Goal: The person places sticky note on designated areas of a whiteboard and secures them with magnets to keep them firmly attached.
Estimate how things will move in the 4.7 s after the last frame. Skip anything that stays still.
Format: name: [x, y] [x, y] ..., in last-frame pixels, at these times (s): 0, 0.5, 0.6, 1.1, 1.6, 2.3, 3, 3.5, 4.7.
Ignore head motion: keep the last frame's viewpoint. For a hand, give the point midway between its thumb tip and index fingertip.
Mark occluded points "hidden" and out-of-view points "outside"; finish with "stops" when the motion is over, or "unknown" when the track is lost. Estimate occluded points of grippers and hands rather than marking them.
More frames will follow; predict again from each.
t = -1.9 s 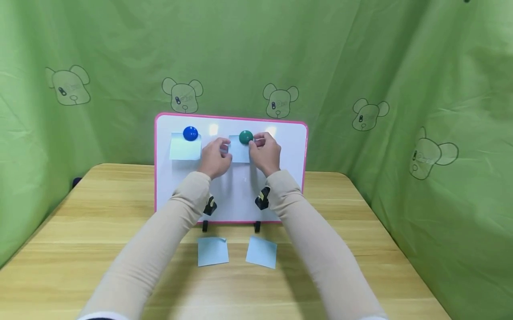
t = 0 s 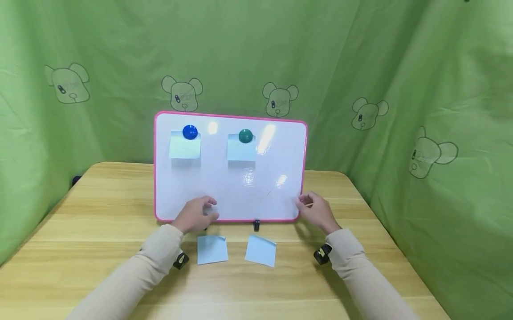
light blue sticky note: [212, 250] [212, 250] [212, 250] [212, 250] [216, 250] [216, 253] [221, 244] [221, 238] [234, 219]
round blue magnet: hidden [327, 252] [327, 252] [327, 252] [327, 252] [328, 252] [327, 244] [325, 241] [319, 225]
left hand: [231, 209] [228, 225] [227, 227] [225, 239] [224, 246] [224, 248] [227, 235] [229, 231] [242, 214]
right hand: [310, 200] [327, 223] [330, 226] [333, 239] [333, 245] [334, 246] [336, 241] [335, 237] [331, 221]

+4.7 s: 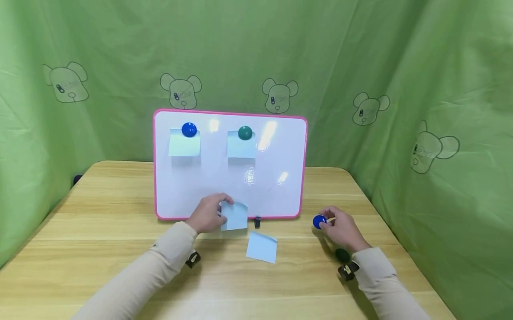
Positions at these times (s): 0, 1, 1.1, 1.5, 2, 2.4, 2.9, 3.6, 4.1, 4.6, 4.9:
light blue sticky note: [234, 216] [249, 204] [250, 204] [255, 201] [259, 195] [263, 194] [265, 191] [271, 183] [278, 178] [278, 167] [279, 161]
round blue magnet: [320, 221] [313, 210] [312, 210] [310, 205] [306, 198] [303, 194] [299, 187] [295, 176] [291, 167] [288, 158] [287, 153]
left hand: [242, 211] [256, 202] [257, 201] [261, 199] [267, 194] [270, 192] [272, 189] [277, 182] [283, 176] [284, 164] [283, 158]
right hand: [332, 218] [326, 208] [326, 207] [324, 203] [320, 196] [317, 193] [314, 185] [310, 173] [306, 164] [304, 156] [303, 151]

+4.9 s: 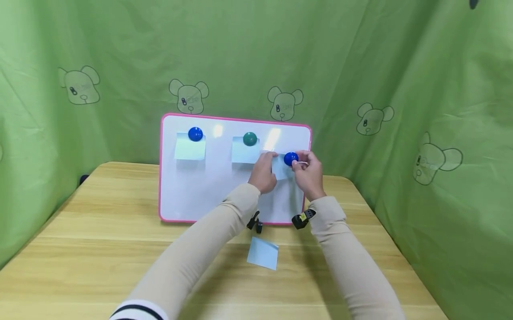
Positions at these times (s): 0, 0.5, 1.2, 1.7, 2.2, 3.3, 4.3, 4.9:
light blue sticky note: [282, 167] [284, 162] [283, 159] [283, 158] [282, 158] [286, 156] stops
round blue magnet: [291, 159] [291, 152] [287, 144] stops
left hand: [287, 164] [290, 160] [289, 159] [290, 159] [290, 161] [288, 191] [270, 242] [269, 247]
right hand: [307, 158] [307, 150] [303, 144] [302, 142] [302, 144] [317, 162] [346, 228] [346, 245]

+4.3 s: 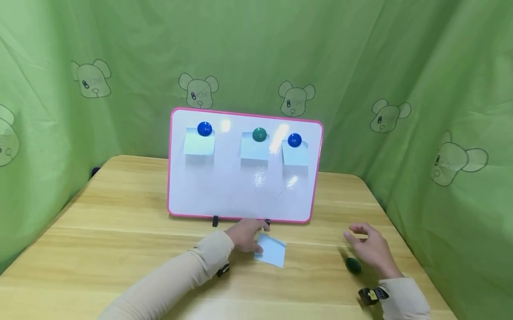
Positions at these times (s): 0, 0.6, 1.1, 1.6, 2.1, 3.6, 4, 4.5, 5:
light blue sticky note: [270, 251] [271, 251] [272, 254] [269, 249] [268, 241] [245, 208] [237, 204] [226, 199] [218, 196]
round green magnet: [354, 265] [354, 265] [353, 266] [351, 263] [348, 253] [304, 195] [287, 187] [265, 185] [250, 181]
left hand: [278, 240] [277, 245] [277, 248] [274, 240] [274, 232] [253, 203] [245, 199] [234, 194] [223, 190]
right hand: [357, 229] [356, 246] [358, 253] [357, 257] [356, 248] [314, 192] [298, 186] [276, 184] [262, 180]

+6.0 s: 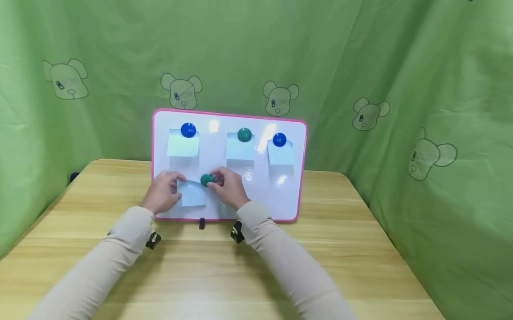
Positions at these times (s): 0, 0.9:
round green magnet: [208, 180] [191, 179]
right hand: [223, 179] [207, 179]

